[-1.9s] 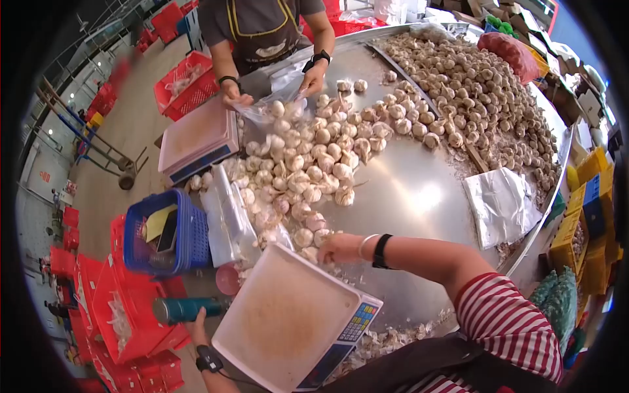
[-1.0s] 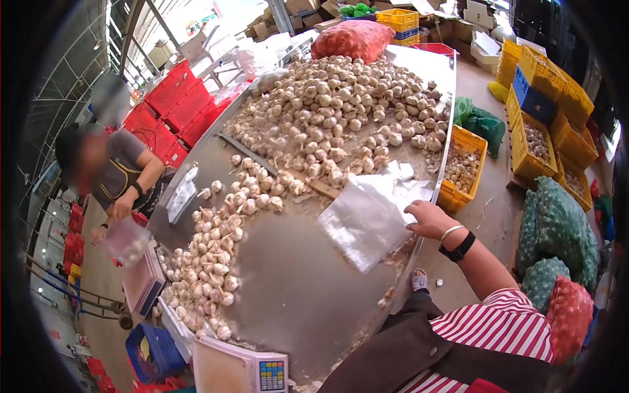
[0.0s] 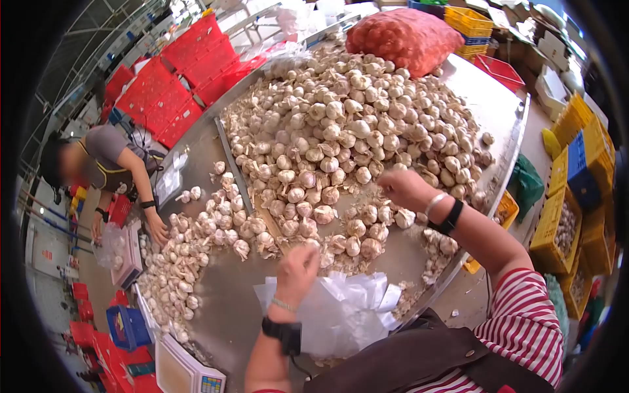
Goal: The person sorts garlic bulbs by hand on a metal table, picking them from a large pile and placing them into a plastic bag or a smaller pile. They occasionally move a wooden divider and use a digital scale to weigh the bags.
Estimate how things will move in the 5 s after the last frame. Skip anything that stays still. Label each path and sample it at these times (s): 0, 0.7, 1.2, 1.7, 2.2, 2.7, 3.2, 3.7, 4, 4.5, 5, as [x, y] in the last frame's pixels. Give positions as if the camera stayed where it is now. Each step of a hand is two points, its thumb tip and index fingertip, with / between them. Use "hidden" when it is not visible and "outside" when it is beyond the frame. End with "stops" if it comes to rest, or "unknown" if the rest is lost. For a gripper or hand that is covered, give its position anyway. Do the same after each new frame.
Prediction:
white garlic bulb: hidden hidden [306, 130] [319, 133] hidden hidden hidden hidden hidden hidden hidden
garlic bulb: hidden hidden [398, 75] [391, 94] [377, 181] [345, 286] [200, 255] hidden hidden hidden hidden
garlic bulb: hidden hidden hidden hidden hidden hidden hidden [284, 222] [278, 236] [266, 265] [189, 253]
left hand: [320, 258]/[317, 250] [364, 193]/[357, 185] [318, 129]/[307, 125] [328, 139]/[323, 134] [356, 211]/[352, 187] [320, 277]/[358, 278] [208, 251]/[193, 247] [296, 214]/[291, 208] [312, 210]/[315, 198] [252, 255]/[271, 238] [195, 246]/[184, 246]
right hand: [384, 192]/[383, 187] [367, 161]/[360, 154] [390, 84]/[396, 74] [386, 101]/[387, 93] [377, 197]/[374, 172] [336, 299]/[333, 270] [354, 199]/[350, 190] [332, 199]/[325, 193] [338, 211]/[329, 201] [259, 266]/[247, 247] [313, 167]/[301, 160]

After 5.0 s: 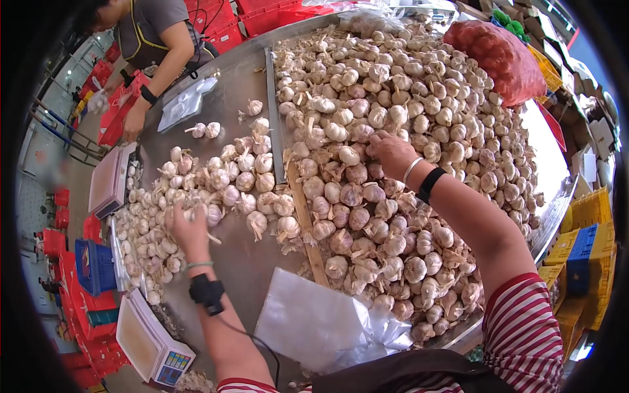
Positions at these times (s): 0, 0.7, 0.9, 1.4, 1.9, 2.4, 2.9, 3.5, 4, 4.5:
garlic bulb: hidden [314, 167] [306, 176] [288, 197] [272, 218] hidden hidden hidden hidden hidden
garlic bulb: hidden hidden hidden [406, 182] [341, 218] hidden hidden hidden hidden hidden
left hand: [197, 206]/[181, 202] [312, 158]/[313, 151] [350, 204]/[351, 191] [352, 217]/[351, 208] [283, 225]/[270, 207] outside/[138, 362] unknown
right hand: [385, 156]/[373, 141] [405, 158]/[397, 162] [399, 195]/[392, 183] [408, 190]/[409, 168] [339, 226]/[335, 209] [325, 295]/[311, 257] [497, 307]/[499, 284] [513, 324]/[514, 307] [504, 302]/[505, 296] [485, 273]/[496, 256]

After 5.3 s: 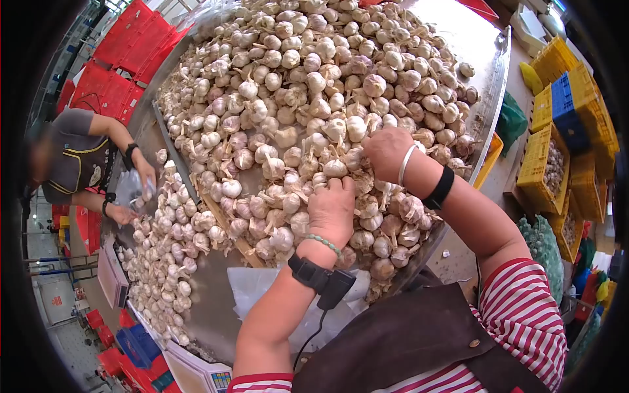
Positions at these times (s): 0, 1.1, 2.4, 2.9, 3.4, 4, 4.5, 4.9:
garlic bulb with loose skin: hidden hidden [264, 268] [309, 266] [385, 232] [360, 237] [356, 282] [181, 271]
handful of garlic bulbs: hidden hidden [500, 174] [505, 176] [485, 214] hidden hidden hidden
left hand: [339, 201]/[343, 191] [150, 267]/[160, 255] [246, 252]/[254, 252] [293, 263]/[301, 247] [397, 231]/[388, 209] [340, 225]/[363, 222] [333, 251]/[370, 266] [189, 263]/[182, 259]
right hand: [381, 159]/[378, 154] [356, 188]/[342, 162] [516, 158]/[493, 150] [519, 171]/[509, 166] [488, 212]/[484, 196] [410, 185]/[406, 172] [394, 222]/[382, 223] [378, 190]/[374, 166]

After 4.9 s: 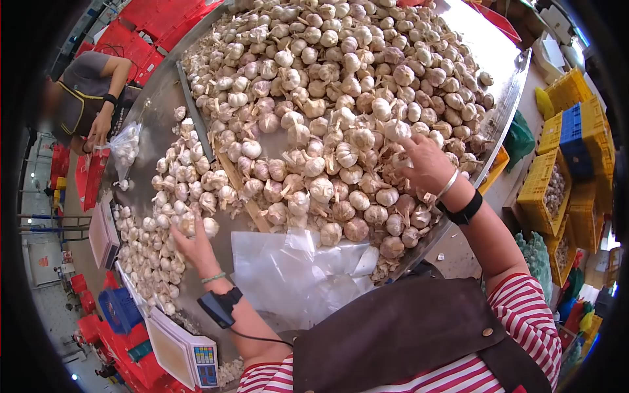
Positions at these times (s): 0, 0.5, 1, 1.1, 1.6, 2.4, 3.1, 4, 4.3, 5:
garlic bulb: hidden [313, 191] [329, 261] [351, 279] [203, 246] hidden hidden hidden hidden hidden
garlic bulb: hidden hidden [392, 127] [357, 208] [184, 244] hidden hidden hidden hidden hidden
garlic bulb: hidden hidden hidden hidden hidden hidden [384, 196] [335, 258] [326, 277] [244, 266]
pinkish garlic bulb: hidden hidden hidden hidden hidden hidden [441, 184] [337, 228] [337, 252] [247, 243]
left hand: [196, 216]/[188, 212] [329, 192]/[319, 180] [299, 225]/[346, 223] [312, 227]/[369, 220] [191, 250]/[184, 245] [285, 227]/[278, 219] [383, 201]/[386, 187] [327, 224]/[344, 210] [326, 248]/[338, 236] [206, 242]/[234, 226]
right hand: [400, 165]/[399, 143] [421, 119]/[412, 116] [390, 143]/[387, 110] [366, 222]/[350, 178] [347, 232]/[336, 218] [378, 200]/[366, 190] [443, 192]/[444, 170] [410, 166]/[404, 143] [422, 150]/[418, 141] [376, 218]/[372, 204]

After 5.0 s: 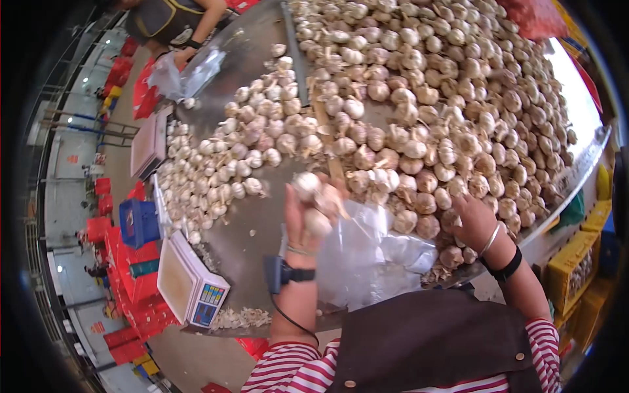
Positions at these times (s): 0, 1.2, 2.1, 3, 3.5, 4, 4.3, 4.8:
garlic bulb: hidden [395, 254] [363, 178] [356, 244] hidden hidden hidden hidden
garlic bulb: hidden hidden [445, 176] [351, 205] hidden hidden hidden hidden
white garlic bulb: hidden hidden hidden hidden hidden [342, 179] [280, 224] [209, 232]
left hand: [284, 183]/[322, 177] [392, 210]/[422, 216] [401, 196]/[398, 183] [327, 195]/[362, 185] [310, 171]/[298, 160] [336, 175]/[337, 167] [274, 208]/[277, 210] [218, 232]/[202, 232]
right hand: [455, 223]/[458, 209] [441, 212]/[440, 191] [445, 185]/[440, 163] [361, 230]/[346, 185] [406, 174]/[403, 159] [393, 159]/[391, 147] [388, 167]/[382, 158] [323, 153]/[324, 131]

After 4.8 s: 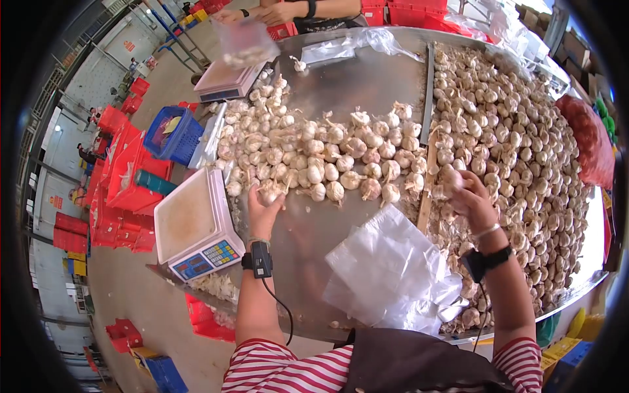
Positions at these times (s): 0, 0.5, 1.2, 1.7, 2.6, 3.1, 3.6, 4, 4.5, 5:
pinkish garlic bulb: [450, 180] [376, 195] hidden hidden hidden hidden hidden hidden hidden hidden
handful of garlic bulbs: hidden hidden hidden hidden [445, 215] [470, 233] [493, 250] [472, 313] [411, 211] hidden
garlic bulb: hidden hidden hidden hidden hidden hidden [517, 264] [522, 281] [423, 216] hidden
left hand: [283, 198]/[258, 188] [313, 193]/[290, 154] [312, 117]/[297, 109] [313, 141]/[304, 128] [444, 221]/[448, 208] [484, 254]/[491, 249] [484, 257]/[492, 244] [486, 278]/[497, 293] [393, 189]/[425, 194] [453, 259]/[457, 245]
right hand: [451, 191]/[452, 174] [375, 211]/[380, 162] [378, 129]/[385, 99] [466, 213]/[466, 187] [518, 300]/[525, 287] [516, 265]/[516, 258] [515, 271]/[519, 260] [516, 293]/[525, 266] [509, 295]/[516, 278] [511, 259]/[514, 254]

